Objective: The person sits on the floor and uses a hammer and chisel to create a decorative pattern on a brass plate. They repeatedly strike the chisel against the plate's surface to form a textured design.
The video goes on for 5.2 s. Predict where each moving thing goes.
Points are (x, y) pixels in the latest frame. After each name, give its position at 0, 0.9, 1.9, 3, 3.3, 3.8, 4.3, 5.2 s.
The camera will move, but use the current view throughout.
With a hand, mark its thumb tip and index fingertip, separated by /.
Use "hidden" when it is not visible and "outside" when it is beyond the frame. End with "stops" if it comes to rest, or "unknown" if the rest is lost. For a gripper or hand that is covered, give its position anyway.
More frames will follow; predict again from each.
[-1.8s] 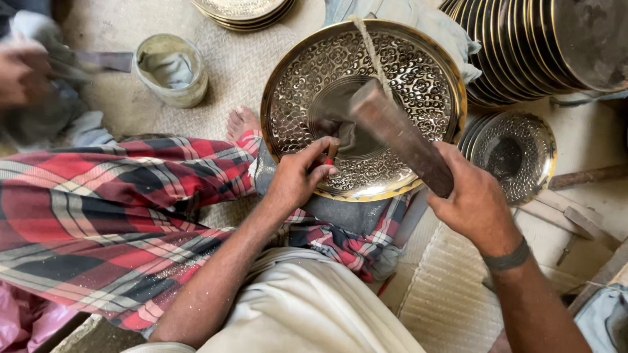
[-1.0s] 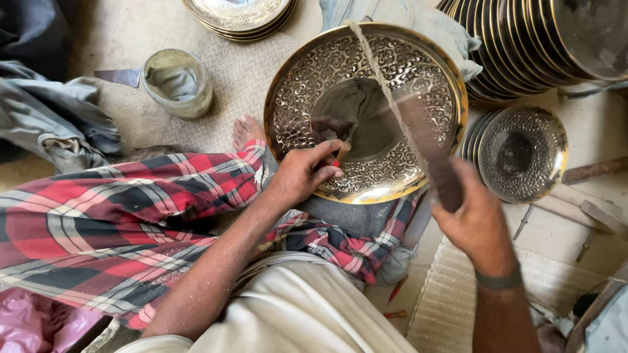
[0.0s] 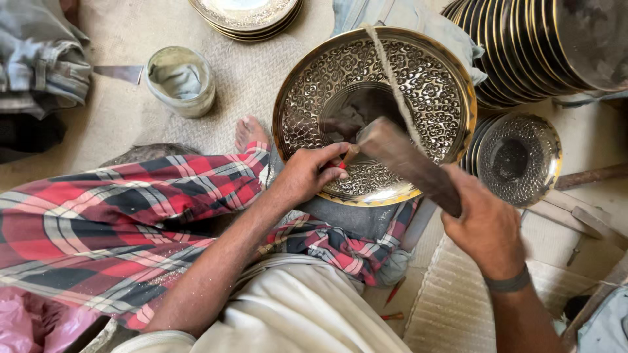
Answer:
wooden mallet bar: (432, 181) (470, 182) (426, 196) (445, 173) (432, 177) (420, 188) (427, 183) (415, 190)
right hand: (441, 210)/(445, 166) (429, 211)/(454, 173) (432, 218)/(450, 172) (427, 201)/(445, 161) (435, 214)/(446, 166) (432, 215)/(441, 173) (428, 215)/(444, 169) (427, 222)/(438, 179)

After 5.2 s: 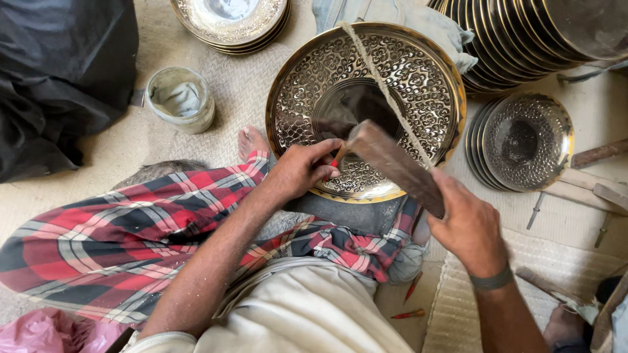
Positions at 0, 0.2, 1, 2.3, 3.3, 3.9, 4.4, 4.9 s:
wooden mallet bar: (412, 179) (414, 174) (430, 214) (412, 208) (396, 154) (396, 143) (441, 175) (461, 182)
small red chisel: (337, 160) (335, 159) (355, 175) (351, 170) (316, 157) (316, 154) (312, 139) (352, 162)
left hand: (337, 172)/(343, 142) (337, 170)/(342, 141) (346, 184)/(371, 161) (347, 179)/(368, 157) (324, 168)/(315, 138) (321, 169)/(315, 141) (313, 155)/(308, 127) (351, 179)/(358, 148)
right hand: (427, 212)/(434, 166) (425, 207)/(435, 167) (405, 242)/(424, 215) (407, 241)/(427, 209) (424, 187)/(414, 135) (422, 182)/(412, 132) (411, 199)/(456, 175) (421, 204)/(457, 190)

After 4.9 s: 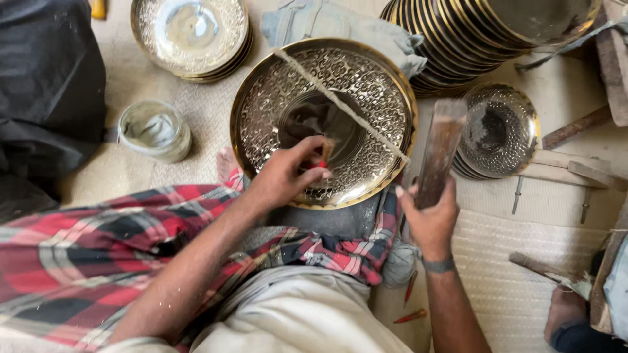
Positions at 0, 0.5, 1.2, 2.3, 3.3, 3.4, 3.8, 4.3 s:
wooden mallet bar: (438, 162) (433, 211) (413, 190) (475, 192) (412, 187) (442, 196) (421, 184) (427, 185)
small red chisel: (324, 159) (362, 150) (360, 154) (355, 155) (351, 156) (350, 159) (347, 149) (345, 157)
left hand: (326, 176)/(327, 144) (356, 163)/(380, 137) (354, 165)/(377, 140) (349, 168)/(370, 141) (344, 166)/(371, 145) (343, 167)/(370, 146) (345, 163)/(365, 134) (340, 170)/(357, 141)
right hand: (403, 190)/(435, 170) (410, 219)/(436, 203) (418, 211)/(439, 187) (419, 211)/(442, 190) (412, 213)/(433, 185) (416, 213)/(438, 189) (418, 218)/(433, 187) (416, 204)/(438, 175)

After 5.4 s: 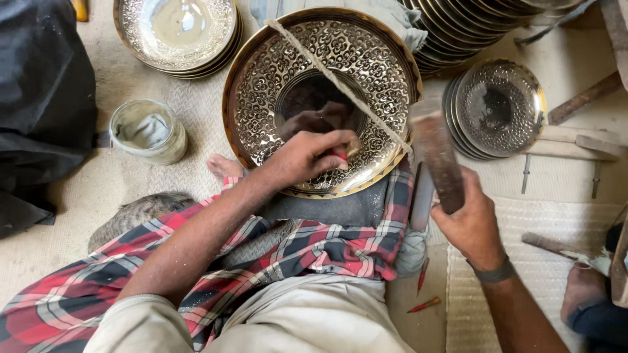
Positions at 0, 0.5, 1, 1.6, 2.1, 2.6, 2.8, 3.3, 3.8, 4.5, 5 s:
wooden mallet bar: (444, 172) (426, 175) (422, 179) (445, 169) (418, 180) (426, 180) (420, 183) (461, 154) (408, 155) (414, 158) (413, 192)
small red chisel: (344, 154) (346, 156) (346, 156) (346, 159) (348, 162) (348, 163) (346, 162) (286, 113) (57, 164) (83, 83) hidden
left hand: (346, 167)/(357, 137) (343, 169)/(355, 137) (342, 169)/(356, 137) (346, 172)/(358, 140) (344, 175)/(359, 144) (343, 176)/(359, 144) (342, 174)/(358, 142) (293, 131)/(284, 92) (112, 193)/(85, 118) (117, 108)/(86, 36) (97, 166)/(105, 171)
right hand: (437, 202)/(454, 165) (433, 196)/(442, 160) (436, 197)/(452, 158) (434, 206)/(449, 171) (426, 207)/(438, 172) (431, 202)/(445, 169) (434, 205)/(446, 170) (413, 195)/(436, 162) (391, 169)/(396, 149) (396, 172)/(402, 151) (397, 232)/(406, 209)

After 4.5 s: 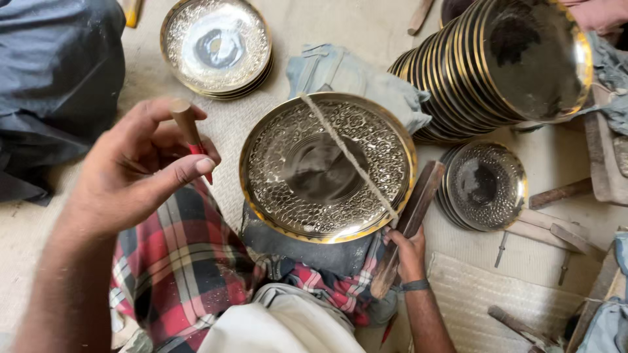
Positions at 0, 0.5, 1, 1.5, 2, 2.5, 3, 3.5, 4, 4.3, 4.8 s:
wooden mallet bar: (409, 226) (401, 256) (392, 289) (383, 326) (383, 326) (373, 319) (415, 276) (366, 201) (391, 223) (371, 202) (368, 209)
small red chisel: (193, 140) hidden hidden hidden hidden (273, 210) (292, 208) (299, 209) stops
large patterned brass plate: (327, 167) (327, 167) (327, 167) (327, 167) (343, 171) (336, 165) stops
left hand: (210, 163)/(206, 107) (140, 164)/(143, 167) (170, 184)/(169, 169) (253, 147)/(252, 131) (269, 152)/(268, 141) (286, 216)/(278, 201) (307, 215)/(294, 200) stops
right hand: (391, 232)/(400, 215) (376, 282)/(389, 262) (373, 282)/(385, 268) (380, 230)/(376, 234) (374, 225)/(366, 230) (371, 290)/(389, 287) (394, 295)/(407, 285) (379, 234)/(378, 181) (399, 226)/(375, 188) (410, 226)/(379, 188) (400, 227)/(375, 185)

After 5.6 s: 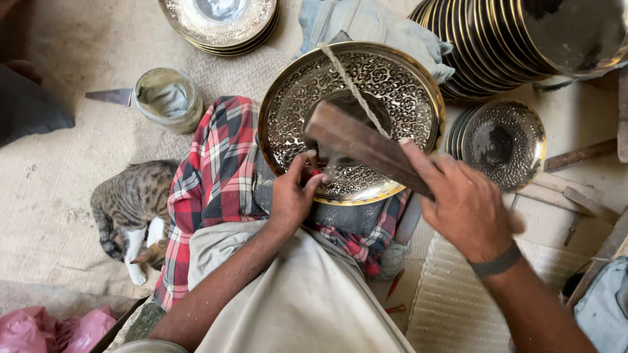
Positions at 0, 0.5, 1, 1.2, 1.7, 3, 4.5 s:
wooden mallet bar: (402, 164) (403, 158) (428, 178) (421, 177) (428, 182) (406, 163) (415, 153)
small red chisel: (314, 168) (316, 166) (316, 169) (317, 168) (315, 166) (316, 162) (325, 158)
left hand: (324, 177)/(313, 154) (325, 175)/(313, 152) (326, 176)/(317, 158) (327, 176)/(316, 156) (325, 175)/(316, 151) (324, 175)/(315, 150) (328, 171)/(326, 144)
right hand: (420, 189)/(406, 136) (419, 180)/(395, 130) (428, 190)/(398, 139) (420, 194)/(399, 141) (432, 188)/(403, 145) (428, 191)/(404, 145) (423, 199)/(417, 149)

